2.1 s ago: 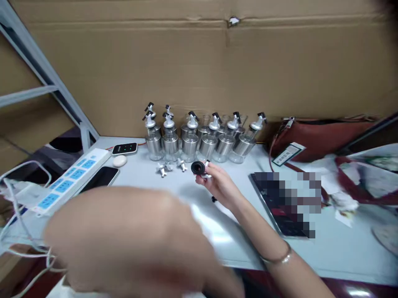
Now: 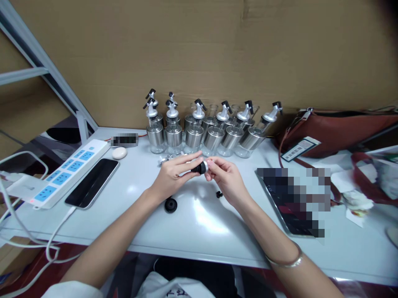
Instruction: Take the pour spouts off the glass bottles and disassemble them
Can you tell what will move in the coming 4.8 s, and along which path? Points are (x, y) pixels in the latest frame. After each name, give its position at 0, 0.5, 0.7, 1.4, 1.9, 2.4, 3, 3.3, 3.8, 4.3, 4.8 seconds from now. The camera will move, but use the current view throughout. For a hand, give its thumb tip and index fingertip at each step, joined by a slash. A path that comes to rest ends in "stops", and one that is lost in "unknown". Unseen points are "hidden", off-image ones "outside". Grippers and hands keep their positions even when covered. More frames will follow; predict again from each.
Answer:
silver pour spout: (205, 166) (201, 165) (199, 162) (199, 160) (197, 164) (196, 168) (197, 166) (201, 159) (194, 162) (197, 162) (192, 166)
black ribbed stopper: (200, 168) (197, 168) (197, 167) (199, 166) (197, 169) (196, 173) (197, 171) (200, 165) (193, 170) (192, 171) (188, 173)
black spout lever: hidden hidden hidden hidden hidden hidden hidden hidden (213, 169) (212, 167) (206, 157)
left hand: (198, 173)/(206, 161) (193, 169)/(203, 160) (193, 169)/(202, 159) (196, 171)/(192, 168) (197, 175)/(192, 178) (194, 178)/(191, 181) (193, 178)/(189, 180) (198, 172)/(199, 159) (195, 172)/(201, 167) (190, 173)/(200, 171) (187, 175)/(197, 150)
right hand: (207, 161)/(204, 166) (203, 164)/(200, 159) (201, 168)/(199, 161) (202, 168)/(200, 160) (201, 174)/(196, 163) (200, 178)/(194, 166) (201, 176)/(208, 157) (203, 170)/(205, 159) (223, 158)/(219, 159) (217, 168)/(217, 171) (208, 162)/(211, 163)

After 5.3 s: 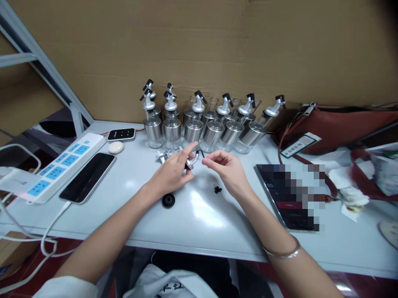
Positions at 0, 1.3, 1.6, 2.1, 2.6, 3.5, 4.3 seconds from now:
silver pour spout: (192, 161) (194, 168) (194, 169) (211, 160) (215, 155) (224, 143) (211, 147)
black ribbed stopper: (187, 168) (188, 174) (187, 174) (206, 165) (211, 162) (219, 150) (206, 157)
black spout lever: (201, 153) (200, 161) (200, 161) (221, 146) (228, 144) (242, 134) (217, 125)
glass bottle with steel sleeve: (189, 118) (189, 118) (189, 118) (189, 118) (190, 127) (193, 149) (196, 183)
left hand: (186, 170)/(197, 144) (190, 175)/(199, 157) (190, 176)/(199, 157) (180, 129)/(177, 106) (188, 105)/(196, 98) (214, 100)/(197, 101) (220, 172)/(198, 154)
right hand: (201, 160)/(207, 161) (201, 167)/(192, 164) (201, 167)/(194, 167) (217, 150)/(211, 154) (222, 146)/(213, 151) (233, 139)/(222, 140) (223, 140)/(214, 123)

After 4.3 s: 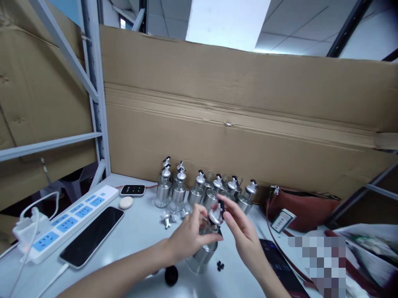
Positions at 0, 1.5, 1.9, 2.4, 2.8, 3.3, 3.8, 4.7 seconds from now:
silver pour spout: (216, 215) (213, 226) (213, 227) (212, 226) (211, 208) (208, 195) (198, 170) (198, 167)
black spout lever: (221, 206) (218, 215) (218, 219) (216, 220) (216, 201) (212, 190) (200, 164) (198, 162)
glass bottle with steel sleeve: (203, 250) (205, 252) (204, 252) (203, 252) (203, 229) (202, 215) (192, 186) (193, 182)
silver pour spout: (185, 214) hidden hidden hidden hidden hidden (184, 223) (178, 226)
left hand: (223, 239)/(205, 219) (224, 239)/(214, 221) (222, 240)/(215, 220) (221, 239)/(210, 225) (203, 218)/(205, 205) (183, 218)/(188, 221) (183, 223)/(190, 227) (172, 219)/(182, 211)
right hand: (223, 212)/(216, 197) (219, 220)/(215, 212) (219, 221)/(215, 215) (217, 223)/(215, 224) (213, 206)/(213, 198) (212, 203)/(209, 185) (206, 186)/(201, 171) (185, 226)/(182, 223)

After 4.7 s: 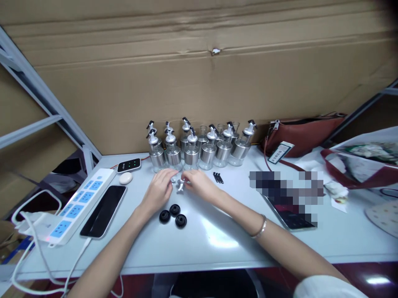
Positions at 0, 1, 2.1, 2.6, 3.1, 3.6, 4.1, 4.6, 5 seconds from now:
silver pour spout: (180, 185) (197, 195) (200, 195) (200, 194) (203, 192) (206, 194) (204, 192) (204, 193) (207, 189)
small black spout cap: hidden hidden (222, 202) (221, 193) (210, 189) (211, 190) (209, 188) (210, 185) (212, 179)
left hand: (171, 182)/(179, 173) (199, 203)/(199, 192) (205, 211)/(202, 198) (204, 209)/(202, 197) (202, 207)/(206, 196) (204, 209)/(207, 197) (202, 208)/(206, 195) (202, 214)/(201, 183) (178, 225)/(183, 208)
right hand: (187, 183)/(183, 183) (203, 184)/(201, 185) (218, 199)/(219, 201) (222, 195)/(222, 196) (210, 185)/(206, 183) (209, 185)/(208, 188) (209, 185)/(199, 189) (210, 181)/(202, 187) (210, 174)/(204, 183)

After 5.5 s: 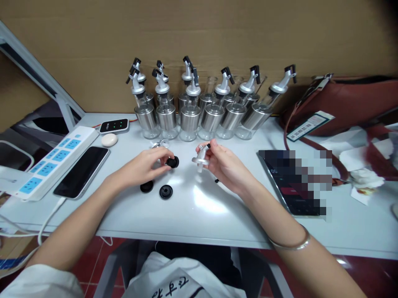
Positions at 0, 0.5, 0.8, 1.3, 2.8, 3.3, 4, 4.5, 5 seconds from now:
silver pour spout: (201, 157) (194, 153) (197, 151) (198, 148) (191, 159) (190, 155) (183, 157) (182, 162) (181, 165)
small black spout cap: (209, 146) (205, 146) (207, 144) (211, 142) (202, 152) hidden hidden hidden hidden
black ribbed stopper: (172, 162) (177, 159) (181, 160) (184, 161) (182, 166) (184, 161) (184, 165) (183, 172) (182, 173)
left hand: (171, 167)/(173, 161) (170, 163)/(179, 160) (172, 167)/(183, 162) (169, 168)/(189, 169) (178, 171)/(191, 156) (176, 167)/(186, 147) (180, 172)/(180, 164) (179, 179)/(178, 176) (178, 180)/(174, 179)
right hand: (208, 139)/(197, 150) (206, 140)/(195, 146) (208, 138)/(196, 146) (213, 136)/(199, 144) (205, 149)/(194, 153) (199, 150)/(190, 147) (189, 171)/(185, 158) (190, 177)/(184, 167) (190, 180)/(183, 168)

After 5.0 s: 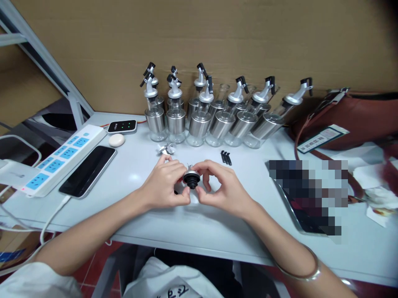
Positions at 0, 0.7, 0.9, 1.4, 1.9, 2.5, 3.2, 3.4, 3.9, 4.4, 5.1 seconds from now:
silver pour spout: (191, 171) (192, 175) (191, 169) (195, 166) (191, 160) (191, 161) (196, 169) (199, 169) (198, 169) (192, 176) (192, 177)
black spout lever: (223, 157) (223, 157) (223, 157) (223, 157) (223, 157) (217, 160) (210, 159) (209, 156) (207, 160) (203, 167) (202, 168)
left hand: (187, 187)/(182, 186) (187, 187)/(182, 188) (187, 181)/(186, 176) (192, 181)/(196, 167) (189, 175)/(195, 170) (189, 175)/(194, 171) (192, 180)/(197, 174) (191, 181)/(199, 177) (189, 181)/(200, 173) (185, 183)/(203, 162) (189, 185)/(200, 165)
right hand: (199, 188)/(192, 175) (200, 189)/(200, 184) (197, 188)/(196, 174) (196, 181)/(200, 174) (214, 160)/(212, 157) (221, 164)/(219, 162) (208, 165)/(211, 165) (207, 165)/(212, 165) (204, 168)/(209, 168) (198, 176)/(205, 173) (197, 178)/(203, 174)

